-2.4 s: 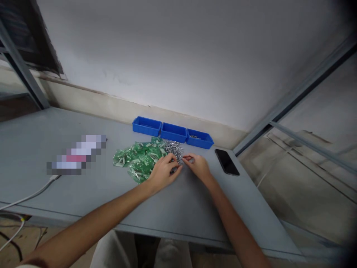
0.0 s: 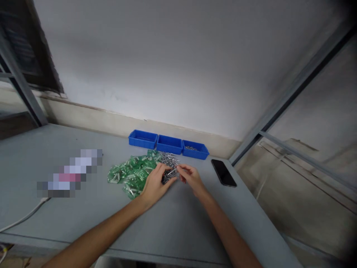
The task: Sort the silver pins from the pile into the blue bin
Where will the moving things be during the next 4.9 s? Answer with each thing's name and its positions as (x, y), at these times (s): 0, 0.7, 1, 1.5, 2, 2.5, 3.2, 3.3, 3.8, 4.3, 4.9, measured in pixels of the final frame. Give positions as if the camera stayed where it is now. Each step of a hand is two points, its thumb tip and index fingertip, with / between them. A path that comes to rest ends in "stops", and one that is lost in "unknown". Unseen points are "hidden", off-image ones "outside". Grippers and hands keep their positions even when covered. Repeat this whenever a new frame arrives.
silver pin: (172, 171) (196, 161) hidden hidden hidden hidden hidden hidden hidden hidden hidden
silver pin: hidden hidden hidden hidden hidden hidden hidden (175, 174) (174, 175) (175, 171) (179, 167)
left hand: (175, 176)/(172, 170) (177, 186)/(177, 187) (180, 193)/(181, 193) (183, 201)/(179, 198) (176, 183)/(173, 181) (170, 177)/(167, 178) (172, 176)/(169, 180) (173, 177)/(170, 181) (172, 175)/(170, 180) (173, 175)/(169, 174) (172, 173)/(171, 168)
right hand: (177, 167)/(175, 167) (199, 158)/(198, 158) (199, 148)/(199, 144) (177, 176)/(178, 167) (175, 181)/(174, 170) (176, 176)/(174, 170) (176, 175)/(177, 173) (176, 174)/(177, 173) (176, 173)/(177, 173) (178, 170)/(178, 170) (182, 166)/(179, 167)

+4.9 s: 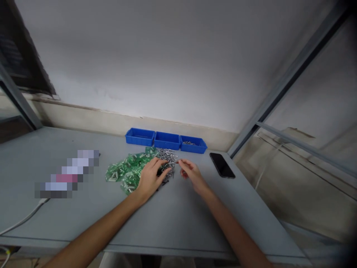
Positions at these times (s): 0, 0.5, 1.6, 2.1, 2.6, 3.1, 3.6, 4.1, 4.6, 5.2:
left hand: (169, 168)/(168, 164) (171, 171)/(170, 165) (172, 175)/(170, 174) (170, 173)/(168, 173) (171, 172)/(169, 174) (171, 173)/(170, 174) (170, 171)/(171, 169) (166, 165)/(167, 164) (168, 168)/(168, 166) (168, 170)/(168, 168)
right hand: (179, 161)/(176, 163) (185, 157)/(182, 159) (172, 178)/(172, 169) (174, 176)/(172, 167) (173, 175)/(172, 169) (175, 173)/(170, 161) (172, 174)/(168, 162) (175, 163)/(168, 169) unknown

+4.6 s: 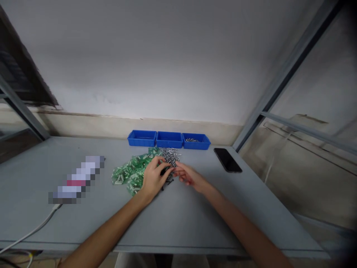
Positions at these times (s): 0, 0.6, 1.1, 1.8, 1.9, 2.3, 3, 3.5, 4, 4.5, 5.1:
silver pin: hidden hidden (171, 164) (171, 166) (173, 165) (177, 167) (181, 164) (176, 164) (174, 164) (195, 153) hidden
left hand: (171, 168)/(171, 165) (172, 170)/(172, 168) (169, 166)/(170, 164) (170, 167)/(170, 164) (172, 168)/(173, 163) (175, 172)/(177, 166) (178, 176)/(178, 165) (169, 166)/(170, 162) (166, 166)/(168, 162) (161, 159)/(158, 158) (165, 164)/(161, 167)

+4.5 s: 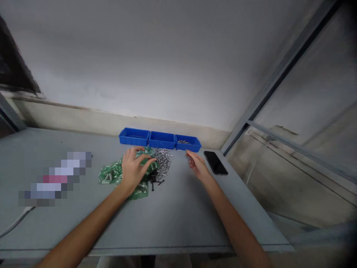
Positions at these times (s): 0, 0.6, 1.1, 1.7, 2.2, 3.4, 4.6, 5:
left hand: (154, 158)/(150, 158) (156, 164)/(152, 167) (166, 183)/(154, 184) (162, 173)/(157, 176) (162, 169)/(160, 168) (163, 168)/(163, 167) stops
right hand: (187, 152)/(186, 153) (186, 146)/(185, 143) (167, 175)/(166, 167) (168, 172)/(167, 169) (171, 164)/(171, 164) (167, 165)/(162, 166) (168, 165)/(163, 164) (166, 168)/(162, 166)

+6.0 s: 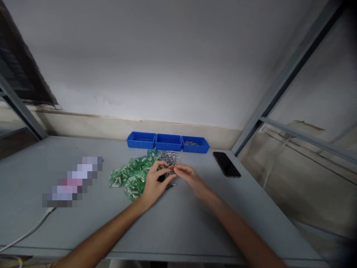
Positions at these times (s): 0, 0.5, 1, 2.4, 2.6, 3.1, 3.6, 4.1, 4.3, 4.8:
left hand: (174, 174)/(175, 171) (172, 174)/(173, 171) (170, 171)/(170, 171) (177, 185)/(181, 183) (174, 181)/(175, 182) (168, 173)/(170, 172) (173, 177)/(166, 177) (175, 175)/(173, 173) (175, 176)/(174, 173) (172, 172)/(171, 171)
right hand: (174, 168)/(170, 169) (175, 168)/(172, 170) (166, 178)/(165, 181) (199, 141)/(198, 141) (191, 153)/(191, 151) (182, 178)/(179, 172) (184, 176)/(183, 175) (179, 171)/(178, 170) (180, 169)/(179, 168) (176, 175)/(176, 175)

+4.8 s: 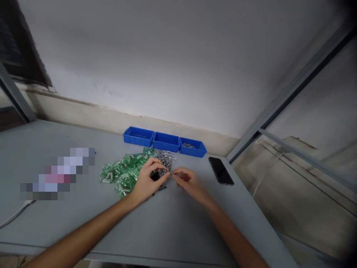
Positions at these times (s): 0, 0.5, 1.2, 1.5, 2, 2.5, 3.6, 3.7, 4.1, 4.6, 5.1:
silver pin: (171, 173) (189, 161) hidden hidden hidden hidden hidden hidden hidden hidden hidden
silver pin: hidden hidden hidden hidden hidden (170, 178) (167, 174) (168, 174) (168, 175) (175, 169) (193, 146)
left hand: (168, 173)/(167, 172) (165, 173)/(166, 173) (165, 171)/(158, 176) (163, 168)/(160, 175) (165, 171)/(166, 171) (170, 179)/(167, 175) (167, 170)/(166, 169) (167, 170)/(166, 170) (168, 172)/(168, 172) (167, 171)/(165, 164) (162, 165)/(164, 166)
right hand: (172, 176)/(171, 176) (192, 159)/(189, 158) (178, 170)/(177, 163) (167, 189)/(166, 185) (173, 177)/(171, 172) (172, 177)/(171, 166) (170, 176)/(167, 177) (169, 177)/(167, 175) (167, 179)/(165, 177) (177, 166)/(175, 167) (195, 145)/(194, 144)

